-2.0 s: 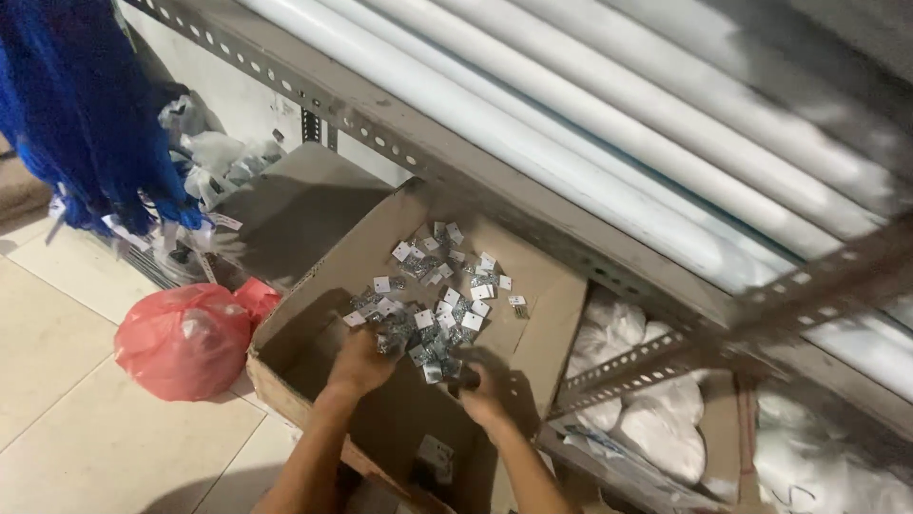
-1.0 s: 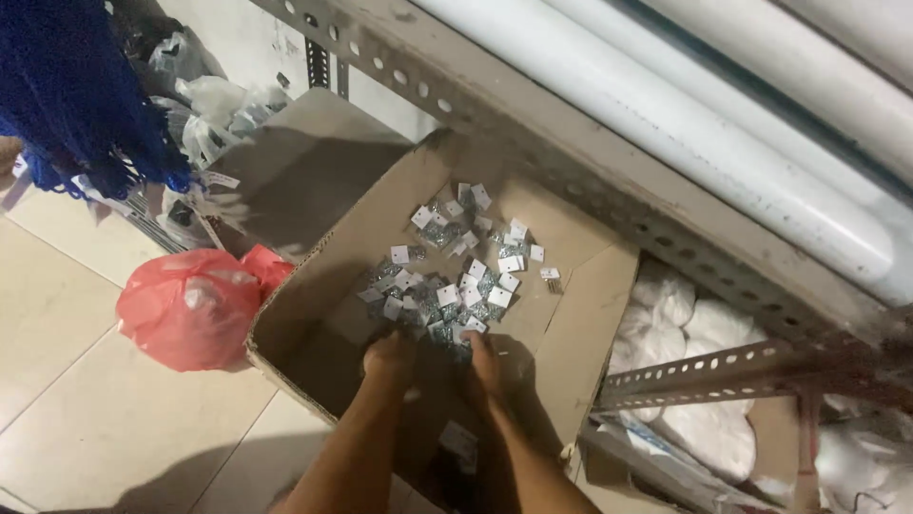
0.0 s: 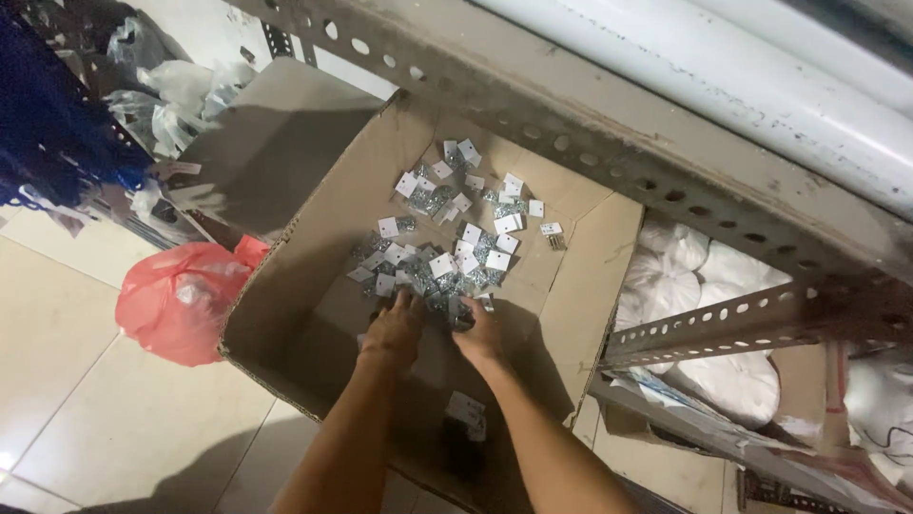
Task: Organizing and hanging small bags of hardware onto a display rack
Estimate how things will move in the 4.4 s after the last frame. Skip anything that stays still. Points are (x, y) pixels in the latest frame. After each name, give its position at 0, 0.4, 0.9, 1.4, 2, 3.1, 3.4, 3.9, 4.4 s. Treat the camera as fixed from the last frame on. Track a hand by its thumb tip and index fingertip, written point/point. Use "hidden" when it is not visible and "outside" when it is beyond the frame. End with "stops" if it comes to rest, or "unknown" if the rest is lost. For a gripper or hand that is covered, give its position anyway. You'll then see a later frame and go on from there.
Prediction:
small screw bag with white label: hidden hidden hidden (470, 318) (669, 487) hidden hidden hidden hidden
left hand: (405, 344)/(415, 311) (397, 341)/(406, 342) (415, 329)/(414, 331) (410, 288)/(418, 289) (576, 399)/(574, 339) unknown
right hand: (453, 331)/(459, 301) (458, 327)/(457, 310) (456, 324)/(463, 314) (476, 306)/(476, 309) (653, 478)/(629, 431) unknown

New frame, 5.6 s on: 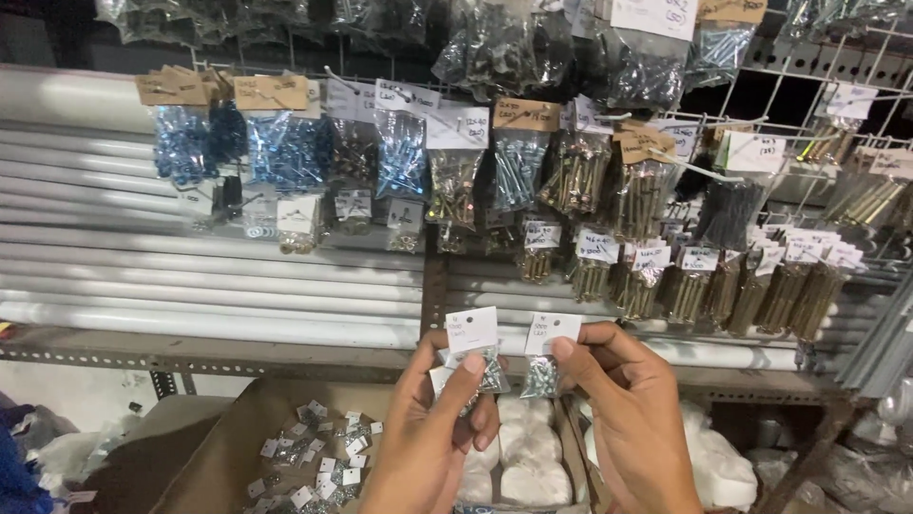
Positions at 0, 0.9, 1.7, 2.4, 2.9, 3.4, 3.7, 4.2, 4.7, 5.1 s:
small screw bag with white label: (548, 354) (528, 329) (515, 336) (511, 344) (428, 346) (299, 349) (242, 347) (261, 340) (386, 329) (462, 334)
small screw bag with white label: (475, 350) (472, 300) (456, 311) (434, 328) (358, 330) (217, 342) (155, 350) (183, 343) (306, 334) (393, 333)
left hand: (474, 356)/(468, 352) (474, 316)/(470, 309) (461, 326)/(456, 306) (433, 341)/(428, 332) (356, 343)/(345, 341) (213, 355)/(212, 355) (153, 364)/(156, 356) (184, 358)/(180, 353) (306, 349)/(299, 345) (392, 345)/(383, 341)
right hand: (561, 345)/(566, 345) (534, 329)/(543, 326) (525, 335)/(530, 331) (517, 341)/(527, 332) (434, 344)/(451, 336) (303, 346)/(319, 338) (247, 345)/(264, 340) (264, 335)/(284, 332) (390, 326)/(403, 327) (470, 332)/(479, 333)

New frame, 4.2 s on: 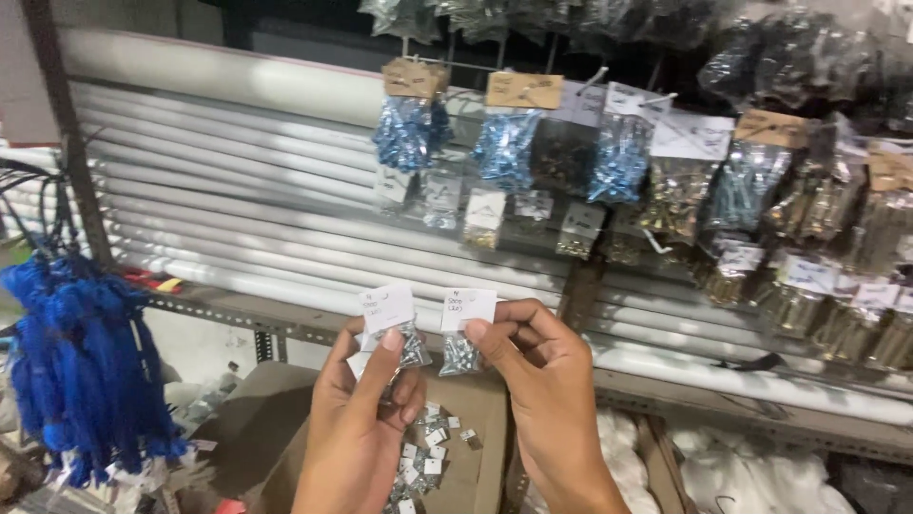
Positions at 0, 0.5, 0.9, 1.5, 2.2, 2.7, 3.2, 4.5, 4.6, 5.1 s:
small screw bag with white label: (465, 330) (578, 334) (646, 349) (699, 357) (712, 358) (782, 344) (816, 335) outside stops
small screw bag with white label: (394, 323) (494, 328) (575, 338) (624, 344) (637, 343) (660, 333) (696, 328) (828, 334) (826, 337) (800, 345)
left hand: (398, 337)/(387, 331) (497, 344)/(485, 339) (577, 350)/(562, 345) (628, 356)/(608, 345) (638, 352)/(625, 351) (661, 348)/(656, 344) (699, 339)/(685, 343) (839, 346)/(800, 329) (834, 347)/(795, 330) (807, 354)/(775, 338)
right hand: (471, 325)/(485, 325) (583, 331)/(595, 335) (657, 348)/(664, 350) (714, 357)/(715, 352) (731, 351)/(730, 351) (807, 344)/(804, 336) (844, 335)/(850, 327) outside outside outside

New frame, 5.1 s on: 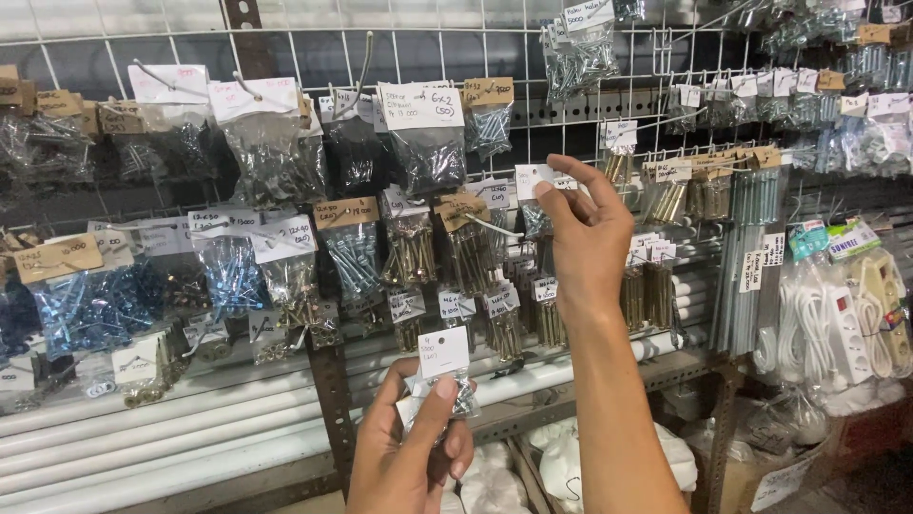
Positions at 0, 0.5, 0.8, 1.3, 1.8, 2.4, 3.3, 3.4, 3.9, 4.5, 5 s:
small screw bag with white label: (535, 198) (536, 201) (514, 206) (498, 202) (498, 201) hidden hidden hidden hidden hidden hidden
small screw bag with white label: (447, 371) (439, 378) (437, 382) (435, 390) (422, 404) (416, 404) (408, 406) (409, 404) (349, 394) (462, 287) (527, 278)
small screw bag with white label: hidden hidden hidden hidden hidden hidden (360, 420) (358, 420) (309, 429) (114, 308) (101, 260)
small screw bag with white label: hidden hidden hidden hidden hidden hidden hidden hidden (301, 460) (124, 363) (132, 318)
small screw bag with white label: hidden hidden hidden hidden hidden hidden hidden hidden (280, 495) (106, 392) (126, 342)
left hand: (446, 381)/(434, 371) (440, 388)/(430, 380) (438, 390)/(427, 385) (435, 397)/(431, 394) (420, 414)/(417, 412) (416, 409)/(405, 412) (381, 458)/(357, 406) (374, 459)/(354, 408) (326, 444)/(342, 439) (133, 334)/(166, 337) (116, 275)/(130, 289)
right hand: (538, 188)/(549, 163) (539, 191)/(539, 176) (519, 200)/(525, 181) (497, 221)/(487, 189) (491, 232)/(488, 202) (518, 271)/(511, 253) (418, 393)/(425, 401) (420, 390)/(428, 399) (362, 374)/(371, 384) (478, 281)/(478, 263) (537, 271)/(548, 259)

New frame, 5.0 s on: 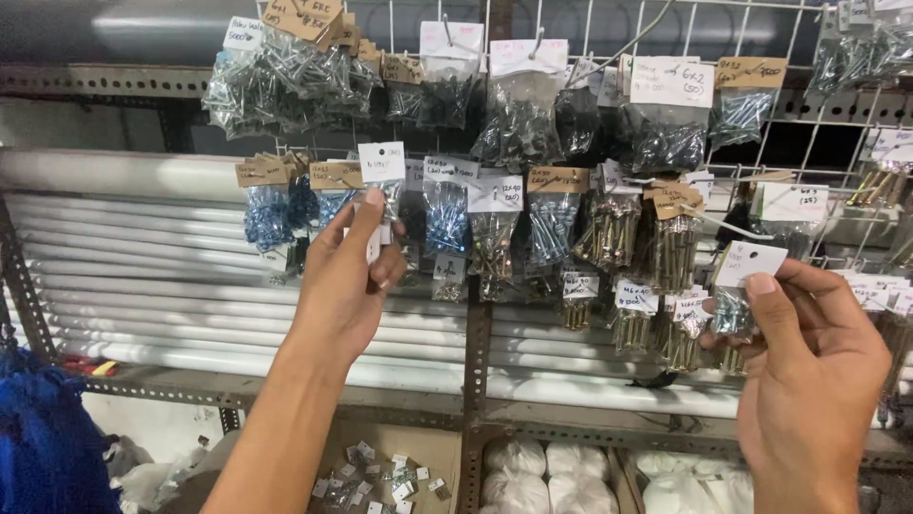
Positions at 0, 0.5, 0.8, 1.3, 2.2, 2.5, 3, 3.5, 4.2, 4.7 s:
small screw bag with white label: (742, 286) (770, 288) (808, 255) (789, 199) (734, 206) (706, 205) hidden hidden hidden hidden
small screw bag with white label: (379, 233) (377, 235) (388, 244) (387, 249) (391, 241) (395, 240) (395, 295) (487, 379) (469, 406) (474, 393)
small screw bag with white label: (372, 250) (370, 252) (379, 257) (378, 259) (384, 251) (390, 249) (397, 314) (501, 412) (529, 407) (537, 404)
left hand: (379, 195)/(382, 209) (377, 197)/(374, 212) (386, 204)/(386, 222) (382, 209)/(386, 227) (382, 204)/(394, 217) (379, 206)/(399, 219) (399, 270)/(421, 268) (485, 421)/(503, 348) (474, 390)/(491, 377) (480, 386)/(494, 360)
right hand: (761, 280)/(774, 270) (791, 285)/(804, 278) (823, 248)/(858, 251) (805, 192)/(818, 183) (745, 206)/(757, 186) (700, 218)/(710, 189) (753, 263)/(763, 236) (495, 447)/(511, 382) (557, 394)/(551, 384) (559, 381)/(539, 364)

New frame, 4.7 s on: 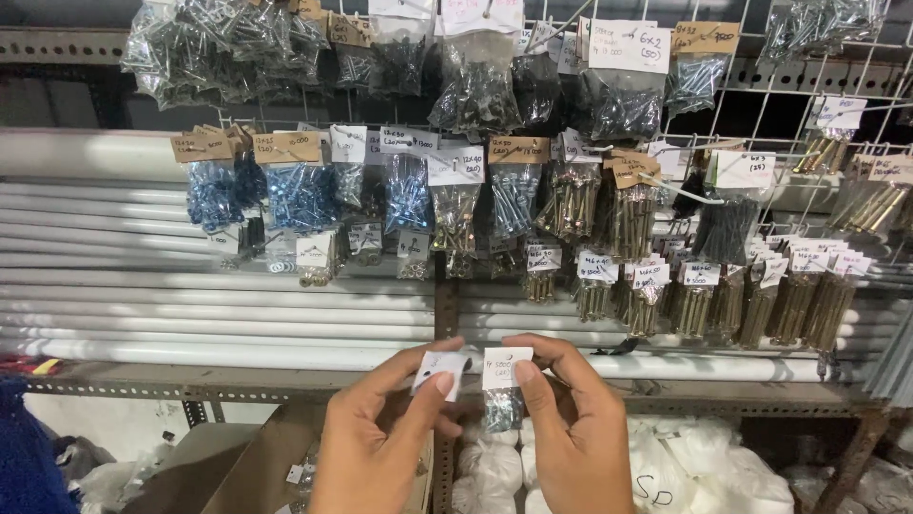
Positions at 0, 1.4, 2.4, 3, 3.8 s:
small screw bag with white label: (439, 380) (322, 342) (340, 168) (332, 168) (350, 173)
small screw bag with white label: (504, 387) (544, 350) (723, 272) (738, 246) (744, 182)
left hand: (446, 373)/(459, 345) (320, 331)/(322, 323) (332, 155)/(313, 155) (323, 151)/(305, 152) (359, 183)/(346, 158)
right hand: (525, 364)/(505, 347) (552, 356)/(562, 328) (733, 279)/(763, 253) (745, 245)/(769, 221) (750, 180)/(770, 156)

